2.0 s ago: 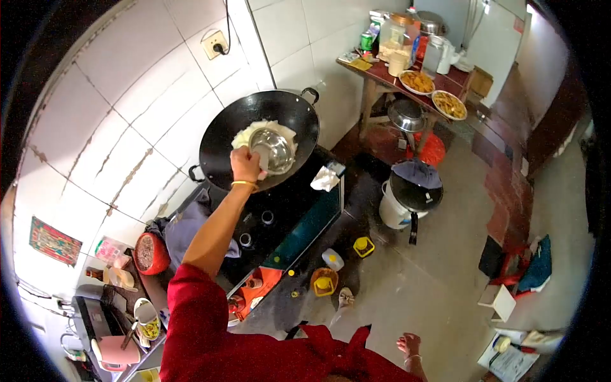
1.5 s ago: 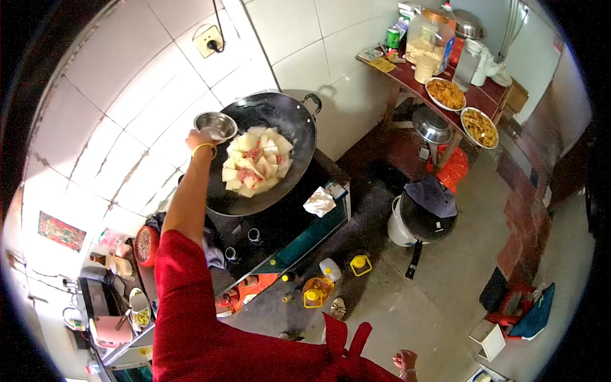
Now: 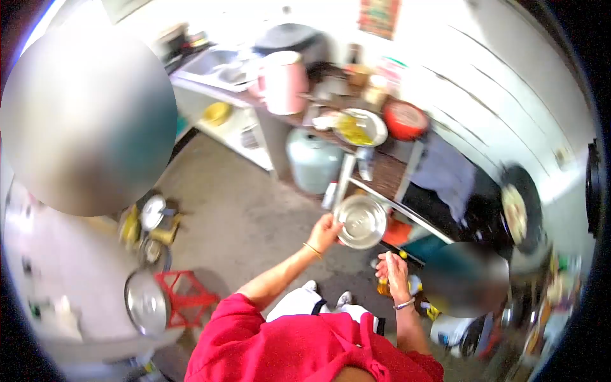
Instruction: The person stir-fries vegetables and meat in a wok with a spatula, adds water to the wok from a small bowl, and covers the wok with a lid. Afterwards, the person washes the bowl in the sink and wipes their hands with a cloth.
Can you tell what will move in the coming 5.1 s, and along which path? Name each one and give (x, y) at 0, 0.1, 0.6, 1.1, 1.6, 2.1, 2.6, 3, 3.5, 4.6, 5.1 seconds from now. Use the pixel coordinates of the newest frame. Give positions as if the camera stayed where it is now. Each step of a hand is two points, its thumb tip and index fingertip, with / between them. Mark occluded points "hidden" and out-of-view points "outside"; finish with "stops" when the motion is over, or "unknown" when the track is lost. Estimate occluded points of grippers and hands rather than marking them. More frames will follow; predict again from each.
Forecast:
small steel bowl: (361, 222) (331, 231) (272, 272) (300, 293) (266, 304) (268, 306) (437, 316) (477, 284) (468, 338) (477, 329) (474, 275)
large steel wok lid: (146, 302) (146, 302) (146, 302) (146, 305) (139, 307) (208, 307) (347, 275) (421, 261) (530, 181) (523, 213) (522, 207)
left hand: (343, 223)/(341, 222) (312, 235)/(311, 235) (199, 319)/(206, 316) (163, 328)/(169, 327) (157, 339)/(155, 336) (179, 345)/(179, 343) (269, 343)/(287, 326) (413, 272)/(422, 264) (539, 178)/(540, 175) (531, 208)/(532, 200) (471, 270)/(471, 264)
right hand: (390, 254)/(381, 258) (354, 246)/(349, 253) (283, 278)/(284, 282) (304, 303)/(302, 308) (271, 318)/(267, 319) (275, 319)/(270, 312) (445, 327)/(439, 318) (480, 297)/(471, 296) (461, 346)/(458, 343) (475, 340)/(471, 338) (478, 284)/(475, 287)

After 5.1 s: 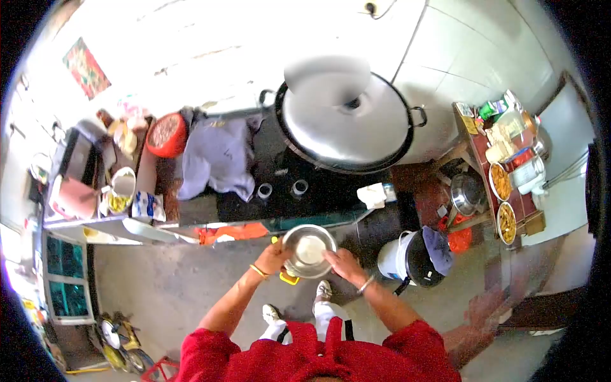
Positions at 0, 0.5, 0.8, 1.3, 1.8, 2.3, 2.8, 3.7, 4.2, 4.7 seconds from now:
small steel bowl: (308, 251) (208, 328) (222, 359) (227, 356) (230, 355) (229, 356) (230, 356) (223, 371) (181, 371) (106, 331)
round black stove knob: (300, 188) (297, 189) (296, 188) (294, 191) (291, 191) (292, 190) (294, 188) (277, 205) hidden hidden
left hand: (293, 251)/(295, 241) (205, 335)/(203, 331) (222, 366)/(221, 363) (229, 364)/(230, 362) (232, 364)/(231, 361) (232, 365)/(233, 363) (233, 365)/(234, 363) (229, 379)/(227, 376) (188, 379)/(188, 379) (110, 338)/(110, 339)
right hand: (320, 259)/(327, 259) (300, 193)/(297, 180) (297, 191)/(295, 179) (295, 191)/(294, 181) (295, 190)/(295, 180) (297, 189)/(298, 178) (294, 186)/(302, 176) (277, 240)/(279, 242) (193, 263)/(203, 270) (105, 265)/(110, 271)

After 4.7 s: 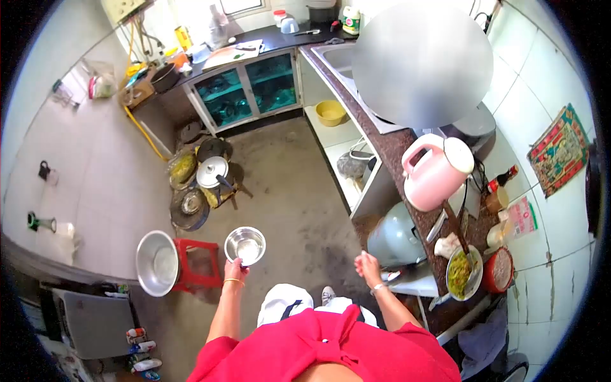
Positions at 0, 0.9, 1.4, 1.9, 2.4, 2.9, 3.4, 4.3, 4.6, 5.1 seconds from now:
small steel bowl: (245, 246) (307, 73) (353, 55) (371, 67) (371, 54) (377, 68) (374, 71) (362, 66) (358, 73) (347, 55)
left hand: (241, 259)/(238, 256) (299, 76)/(299, 76) (347, 56)/(347, 56) (361, 74)/(363, 73) (370, 53)/(371, 48) (368, 57)/(370, 65) (367, 72)/(370, 75) (357, 69)/(357, 69) (359, 72)/(360, 73) (336, 53)/(335, 49)
right hand: (364, 252)/(357, 262) (366, 81)/(363, 84) (412, 68)/(406, 71) (376, 64)/(377, 68) (365, 57)/(364, 59) (382, 71)/(386, 71) (413, 79)/(418, 81) (415, 74)/(419, 72) (412, 69)/(413, 72) (355, 62)/(355, 65)

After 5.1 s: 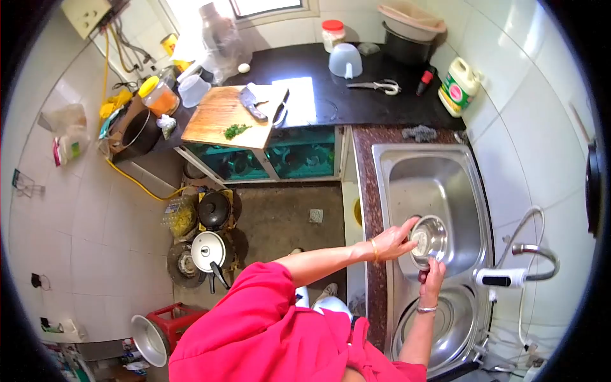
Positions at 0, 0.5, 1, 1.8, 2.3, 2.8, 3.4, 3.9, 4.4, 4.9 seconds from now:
small steel bowl: (429, 241) (398, 208) (336, 192) (264, 192) (235, 165) hidden hidden hidden hidden hidden
teal glass cabinet door: (231, 162) (221, 158) (219, 158) (216, 158) (181, 183) (180, 180) (197, 177) (211, 164) (200, 154) hidden
teal glass cabinet door: (302, 154) (302, 154) (302, 154) (302, 154) (302, 154) (302, 154) (302, 154) (342, 191) (297, 170) (302, 163)
left hand: (410, 240)/(414, 217) (263, 157)/(255, 152) (255, 160)/(255, 156) (245, 166)/(247, 158) (205, 210)/(194, 205) (201, 212)/(194, 208) (218, 208)/(208, 203) (215, 178)/(209, 169) (227, 164)/(224, 154) (249, 156)/(250, 153)
right hand: (434, 257)/(431, 260) (401, 226)/(400, 231) (336, 207)/(337, 208) (269, 195)/(271, 195) (239, 170)/(243, 171) (220, 146)/(218, 147) (306, 248)/(306, 250) (334, 251)/(336, 253) (309, 231)/(316, 225) (278, 296)/(281, 297)

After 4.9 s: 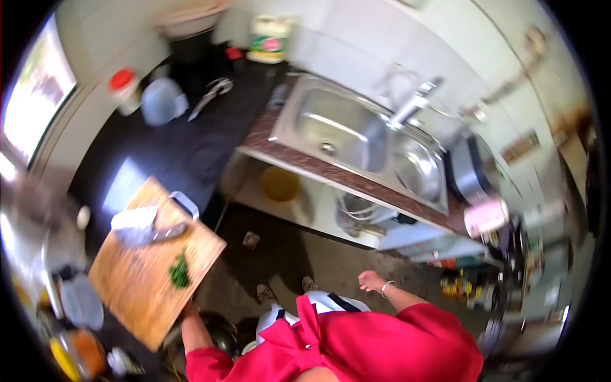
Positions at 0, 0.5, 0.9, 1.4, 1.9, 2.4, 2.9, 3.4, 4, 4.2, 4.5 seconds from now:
pink and white cleaning cloth: hidden hidden (484, 232) (484, 232) (484, 232) (486, 234) (488, 235) (486, 237) (490, 241) (493, 248) (502, 263)
left hand: (192, 273)/(186, 271) (234, 273)/(226, 270) (308, 297)/(302, 294) (459, 271)/(463, 266) (486, 245)/(491, 236) (487, 241)/(490, 237) (490, 241)/(492, 238) (486, 247)/(489, 239) (493, 248)/(490, 243) (501, 253)/(498, 248) (507, 265)/(505, 260)
right hand: (359, 280)/(358, 279) (384, 321)/(381, 322) (400, 344)/(399, 345) (400, 356)/(398, 356) (420, 349)/(418, 349) (434, 344)/(431, 343) (475, 317)/(472, 316) (497, 250)/(493, 247) (495, 240)/(492, 237) (495, 251)/(492, 248) (504, 267)/(500, 264)

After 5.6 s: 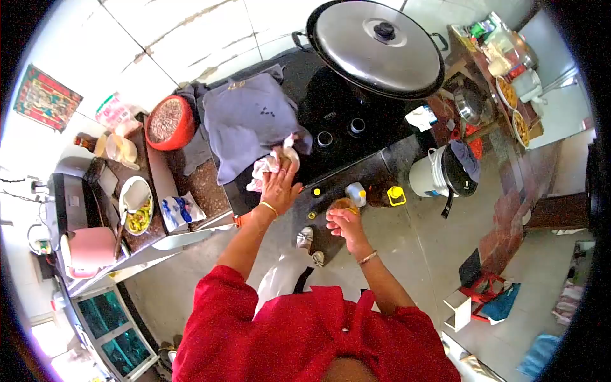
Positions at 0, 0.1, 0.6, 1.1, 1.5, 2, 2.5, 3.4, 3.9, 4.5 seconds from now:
pink and white cleaning cloth: (274, 164) (272, 168) (299, 168) (331, 128) (318, 121) (275, 65) (324, 106) (334, 125) (371, 133) (421, 100)
crumpled white tissue: (419, 118) (419, 118) (419, 118) (419, 118) (419, 118) (419, 118) (419, 118) (419, 118) (422, 121) (446, 153)
left hand: (295, 184)/(289, 163) (282, 192)/(281, 173) (310, 184)/(312, 171) (351, 139)/(341, 124) (328, 135)/(329, 118) (295, 85)/(288, 73) (338, 125)/(334, 107) (353, 146)/(345, 139) (383, 141)/(379, 126) (427, 113)/(427, 101)
right hand: (335, 214)/(331, 212) (330, 213)/(327, 211) (347, 216)/(344, 216) (385, 216)/(382, 217) (403, 214)/(401, 215) (408, 234)/(405, 234) (398, 221)/(395, 223) (416, 199)/(415, 203) (429, 126)/(430, 129) (448, 160)/(449, 162)

